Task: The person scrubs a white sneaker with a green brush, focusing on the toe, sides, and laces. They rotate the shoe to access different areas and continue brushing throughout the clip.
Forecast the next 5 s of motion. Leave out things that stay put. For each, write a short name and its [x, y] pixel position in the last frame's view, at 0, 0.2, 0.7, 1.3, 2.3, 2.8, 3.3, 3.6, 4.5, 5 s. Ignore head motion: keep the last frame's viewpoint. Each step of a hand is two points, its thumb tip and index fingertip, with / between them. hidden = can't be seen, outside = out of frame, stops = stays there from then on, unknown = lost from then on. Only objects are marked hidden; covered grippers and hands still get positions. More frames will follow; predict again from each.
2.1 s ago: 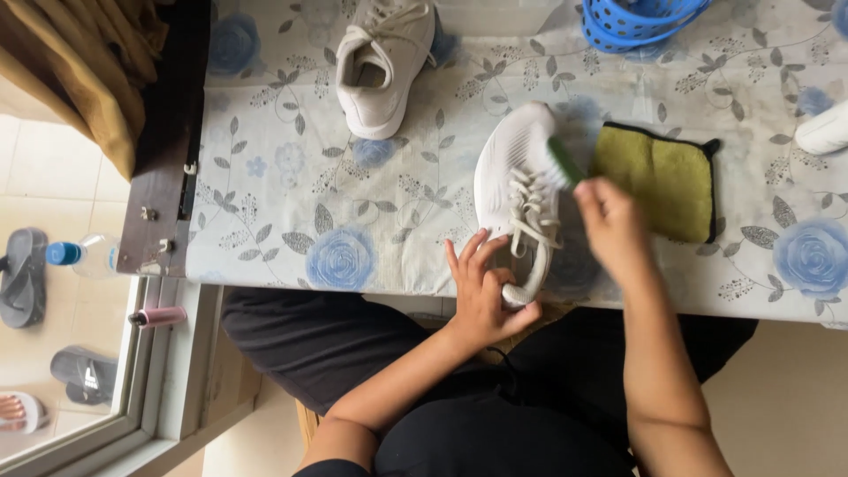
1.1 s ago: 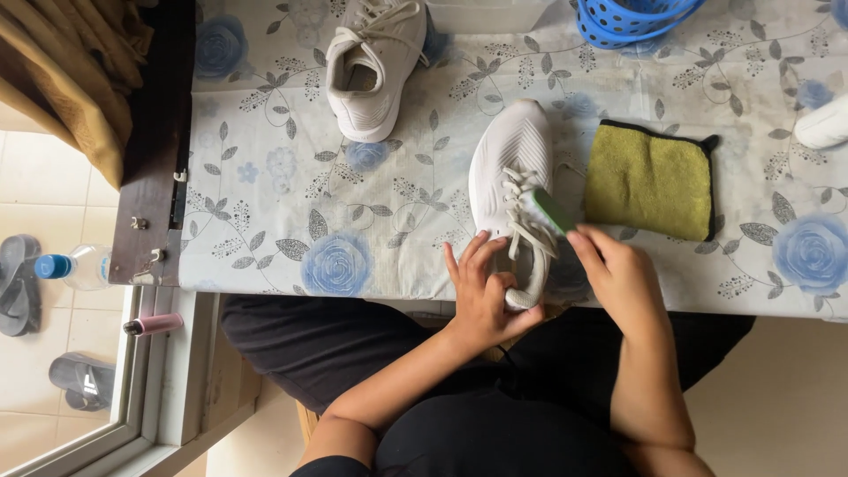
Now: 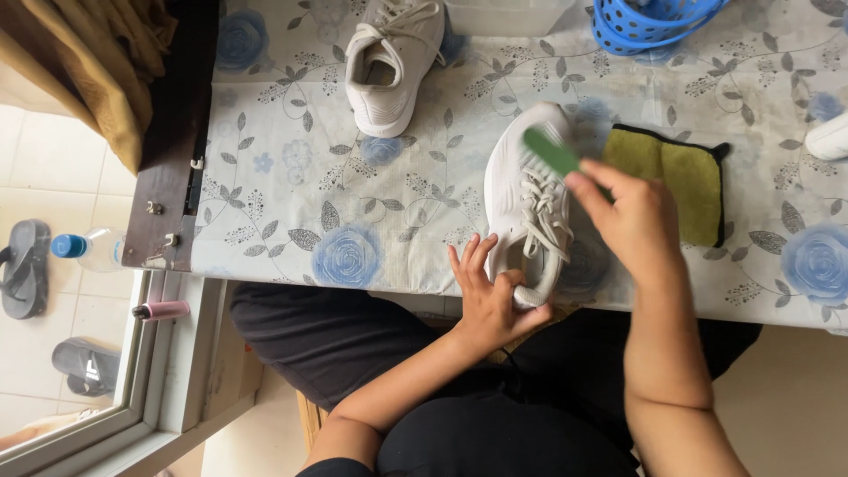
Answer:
green scrub brush: [562, 162] [530, 189] [503, 206] [537, 133] [572, 210] [560, 206] [559, 202] [593, 190] [564, 153] outside
left hand: [554, 296]/[518, 284] [557, 300]/[518, 285] [559, 300]/[519, 286] [556, 296]/[520, 287] [525, 248]/[533, 228] [448, 252]/[426, 252] [510, 248]/[497, 177] [480, 211]/[457, 152] [512, 235]/[510, 217] [505, 209]/[509, 213]
right hand: [569, 182]/[576, 173] [543, 192]/[548, 185] [521, 210]/[525, 204] [545, 155]/[556, 148] [559, 240]/[569, 231] [538, 245]/[566, 214] [544, 234]/[561, 204] [572, 228]/[593, 203] [579, 181]/[579, 167] outside

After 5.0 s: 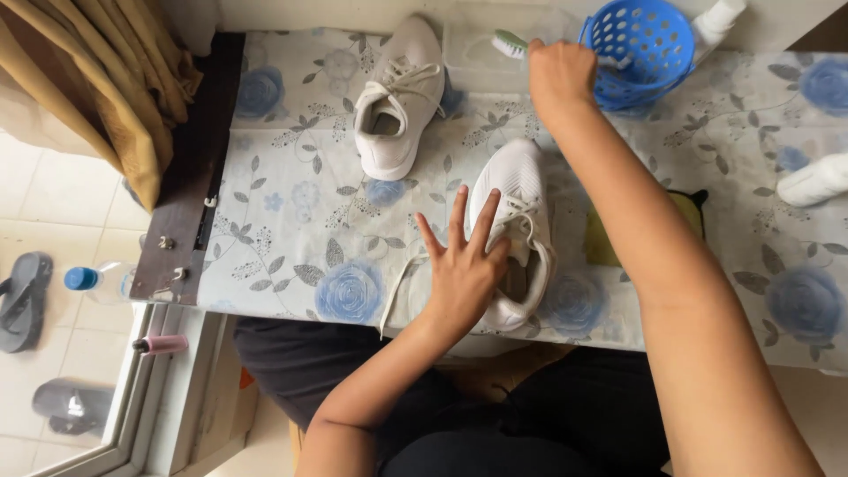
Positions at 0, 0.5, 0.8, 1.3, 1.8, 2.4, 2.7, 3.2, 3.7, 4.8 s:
green scrub brush: [518, 48] [529, 54] [533, 63] [537, 50] [547, 90] [538, 215] [516, 197] [517, 196] [521, 194] [536, 222]
left hand: [494, 249]/[498, 252] [482, 252]/[474, 247] [505, 257]/[503, 252] [503, 248]/[510, 240] [498, 255]/[503, 249] [501, 251]/[506, 250] [501, 249]/[504, 252] [495, 249]/[499, 251] [495, 249]/[499, 252] [498, 252]/[495, 245]
right hand: [551, 68]/[540, 59] [542, 98]/[543, 67] [551, 105]/[550, 77] [548, 94]/[549, 76] [561, 130]/[558, 114] [561, 253]/[549, 221] [537, 230]/[528, 208] [530, 218]/[526, 207] [537, 217]/[528, 203] [554, 234]/[545, 230]

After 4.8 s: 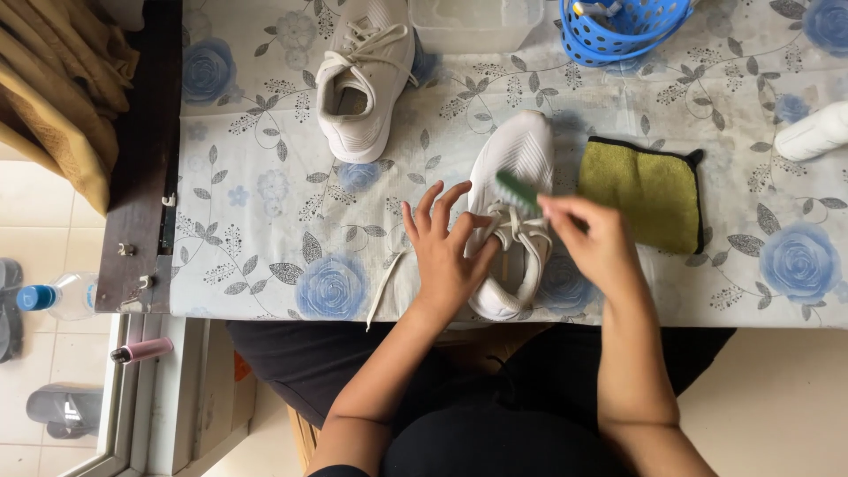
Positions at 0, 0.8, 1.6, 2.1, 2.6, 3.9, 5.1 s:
white sneaker: [511, 216] [514, 216] [514, 211] [514, 214] [515, 215] [523, 214] [527, 206]
green scrub brush: [529, 199] [533, 211] [566, 160] [536, 210] [544, 143] [549, 143] [604, 157]
left hand: [489, 236]/[486, 228] [493, 233]/[490, 231] [491, 233]/[489, 231] [495, 234]/[492, 232] [497, 236]/[496, 236] [506, 233]/[504, 232] [509, 234]/[508, 231]
right hand: [549, 212]/[539, 208] [552, 229]/[547, 219] [578, 184]/[573, 170] [567, 215]/[562, 207] [555, 168]/[552, 159] [560, 173]/[552, 157] [594, 184]/[591, 169]

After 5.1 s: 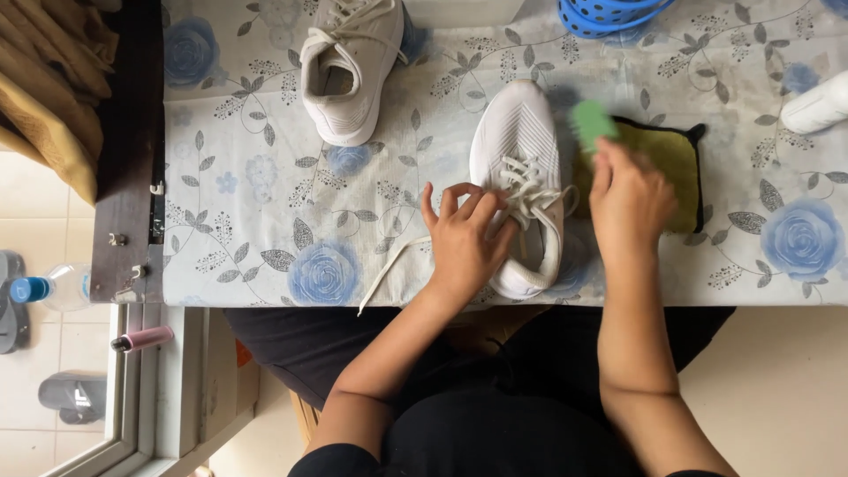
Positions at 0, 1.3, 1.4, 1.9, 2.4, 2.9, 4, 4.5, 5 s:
white sneaker: [518, 188] [521, 190] [522, 188] [520, 192] [523, 194] [521, 196] [523, 203] [521, 201] [510, 205]
green scrub brush: [599, 135] [556, 139] [611, 74] [555, 169] [565, 172] [548, 150] [502, 155] [505, 178] [564, 106]
left hand: [501, 218]/[499, 215] [518, 220]/[507, 208] [515, 220]/[508, 212] [507, 222]/[507, 216] [510, 224]/[507, 220] [513, 225]/[510, 220] [510, 227]/[510, 221] [514, 227]/[510, 222] [491, 224]/[488, 226]
right hand: [589, 164]/[585, 148] [581, 151]/[573, 140] [600, 108]/[598, 100] [571, 181]/[559, 171] [578, 183]/[569, 170] [563, 165]/[553, 151] [515, 162]/[510, 154] [522, 181]/[515, 176] [585, 123]/[579, 104]

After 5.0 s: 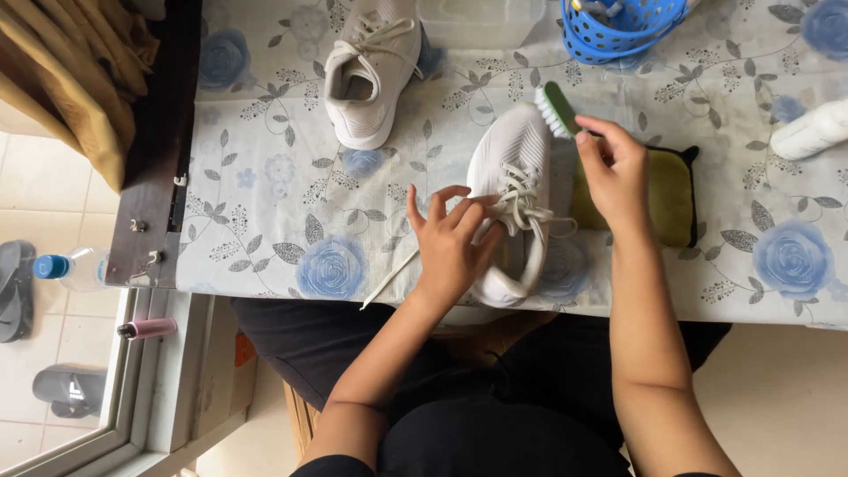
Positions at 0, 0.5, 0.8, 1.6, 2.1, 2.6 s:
white sneaker: [511, 204] [504, 203] [502, 205] [500, 203] stops
green scrub brush: [564, 118] [545, 165] [541, 173] [517, 140] [522, 174] [522, 174]
right hand: [583, 134]/[579, 116] [558, 186]/[556, 164] [549, 186]/[545, 171] [527, 159]/[520, 147] [535, 185]/[526, 173] [531, 182]/[519, 170]

